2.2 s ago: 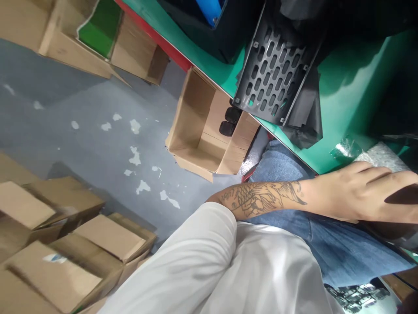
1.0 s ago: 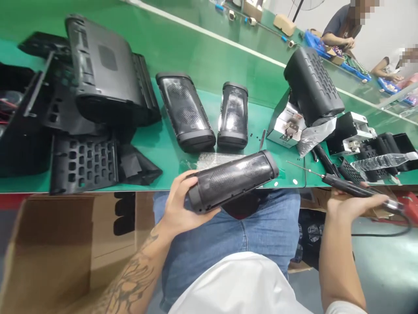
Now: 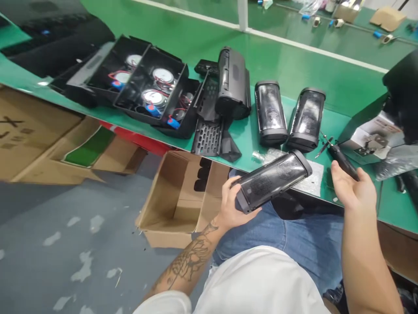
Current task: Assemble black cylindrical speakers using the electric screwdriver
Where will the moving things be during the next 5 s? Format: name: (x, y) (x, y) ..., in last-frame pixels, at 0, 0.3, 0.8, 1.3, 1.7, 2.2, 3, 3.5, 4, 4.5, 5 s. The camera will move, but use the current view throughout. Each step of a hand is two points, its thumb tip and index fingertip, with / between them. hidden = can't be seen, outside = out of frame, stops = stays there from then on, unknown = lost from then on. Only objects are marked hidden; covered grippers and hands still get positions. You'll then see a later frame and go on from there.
black cylindrical speaker: (273, 181) (276, 179) (298, 196) (279, 219) (287, 217) (292, 190) (299, 190) (295, 170) stops
black electric screwdriver: (345, 164) (326, 158) stops
black perforated grille panel: (208, 138) (208, 138) (208, 138) (208, 138) (208, 138) (208, 138) (208, 138) (208, 138) (207, 134) (202, 138) (193, 140)
black mesh fabric sheet: (229, 147) (229, 147) (229, 147) (229, 147) (229, 147) (229, 147) (229, 147) (229, 147) (229, 147) (231, 147) (227, 137)
left hand: (259, 206)/(241, 184) (259, 207)/(243, 185) (267, 210)/(269, 199) (235, 227)/(241, 194) (250, 227)/(254, 198) (263, 215)/(272, 212) (255, 215)/(264, 208) (269, 186)/(273, 153) (220, 147)/(213, 138) (210, 151)/(211, 150) (201, 160)/(198, 156)
right hand: (356, 173)/(341, 163) (294, 192)/(287, 186) (343, 204)/(316, 199) (321, 188)/(317, 185) (343, 172)/(340, 172) (321, 166)/(314, 164) (319, 163)/(317, 163) (339, 175)/(331, 165) (335, 212)/(334, 208) (226, 172)/(223, 158) (234, 141)/(232, 136)

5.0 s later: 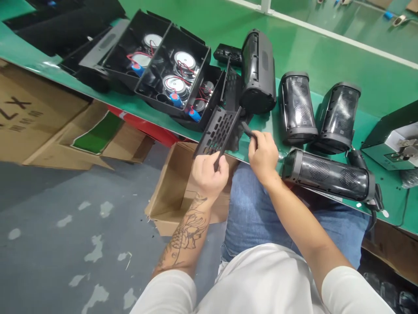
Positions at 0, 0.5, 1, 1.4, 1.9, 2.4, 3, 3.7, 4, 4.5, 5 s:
black perforated grille panel: (217, 134) (207, 152) (244, 195) (276, 216) (270, 225) (269, 223) (269, 225) (266, 219) (266, 220) (268, 223) (261, 217)
black mesh fabric sheet: (245, 133) (251, 131) (262, 196) (296, 211) (297, 226) (269, 226) (269, 226) (269, 220) (292, 208) (269, 218) (263, 214)
left hand: (223, 156)/(219, 152) (179, 190)/(187, 187) (222, 217)/(228, 215) (260, 233)/(253, 209) (263, 218)/(268, 209) (265, 220)/(267, 204) (267, 230)/(262, 205) (271, 230)/(259, 201) (268, 227)/(258, 207) (263, 223)/(264, 206) (262, 226)/(257, 205)
right hand: (254, 137)/(251, 132) (263, 131)/(258, 121) (259, 189)/(256, 194) (297, 205)/(284, 207) (293, 241)/(297, 245) (271, 211)/(269, 192) (281, 235)/(285, 206) (289, 232)/(287, 216) (307, 220)/(305, 220) (270, 239)/(273, 238) (277, 251)/(270, 242)

